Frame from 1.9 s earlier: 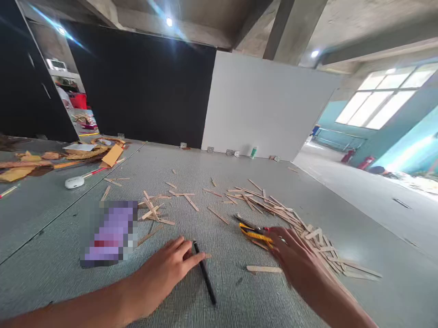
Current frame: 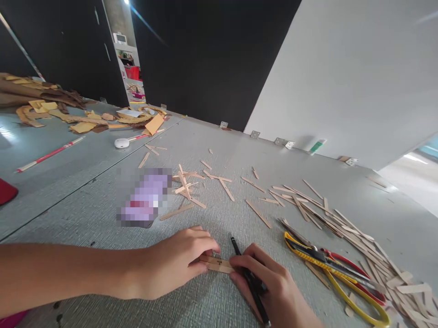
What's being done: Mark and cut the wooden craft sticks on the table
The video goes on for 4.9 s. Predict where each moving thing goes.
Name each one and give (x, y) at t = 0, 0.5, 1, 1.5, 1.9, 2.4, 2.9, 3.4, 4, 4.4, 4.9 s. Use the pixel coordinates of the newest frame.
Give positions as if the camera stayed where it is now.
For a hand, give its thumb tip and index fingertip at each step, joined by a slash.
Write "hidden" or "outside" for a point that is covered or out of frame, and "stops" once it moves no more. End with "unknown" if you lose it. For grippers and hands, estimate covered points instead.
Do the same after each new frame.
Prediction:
black pen: (250, 281) (249, 281) (250, 282) (296, 273) (267, 276) (269, 275) (267, 274) (267, 272) stops
wooden craft stick: (214, 261) (221, 262) (221, 262) (223, 263) (219, 262) stops
left hand: (203, 261)/(218, 262) (197, 297)/(216, 275) (196, 296)/(218, 272) (185, 299)/(221, 269) (191, 295)/(219, 269) (199, 289)/(217, 263) stops
right hand: (237, 269)/(228, 269) (237, 271)/(228, 270) (238, 271)/(228, 270) (240, 248)/(248, 264) (218, 266)/(230, 280) (222, 254)/(235, 286) (221, 252)/(236, 285) stops

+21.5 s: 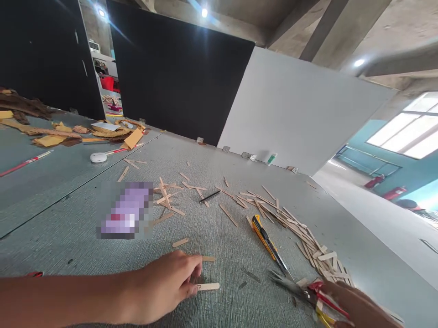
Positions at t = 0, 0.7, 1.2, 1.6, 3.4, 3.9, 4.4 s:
yellow and black utility knife: (267, 243) (236, 231) (249, 261) (241, 269) (217, 293) (235, 272) hidden
left hand: (192, 289)/(192, 293) (186, 289)/(200, 284) (190, 282)/(199, 285) (194, 283)/(202, 285) (217, 289)/(211, 297) (214, 266)/(204, 276) (228, 325)/(224, 318)

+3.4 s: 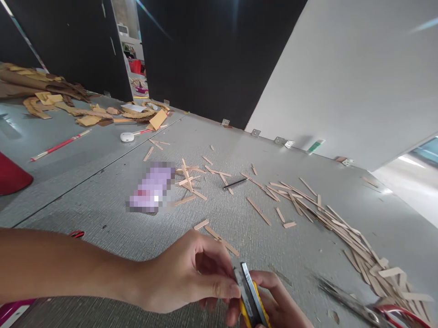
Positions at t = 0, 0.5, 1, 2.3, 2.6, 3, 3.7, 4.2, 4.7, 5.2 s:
wooden craft stick: hidden (225, 287) (225, 287) (225, 287) (225, 287) (225, 287) (222, 271) (223, 264) stops
yellow and black utility knife: (253, 307) (284, 290) hidden (393, 272) outside outside (316, 281) (283, 267) (267, 261) (270, 267)
left hand: (249, 295)/(238, 299) (245, 267)/(231, 273) outside/(254, 327) (241, 320)/(257, 304) (244, 286)/(267, 261) (226, 308)/(253, 314) (215, 326)/(234, 295) (217, 308)/(239, 280) (220, 305)/(238, 279) (220, 307)/(239, 276)

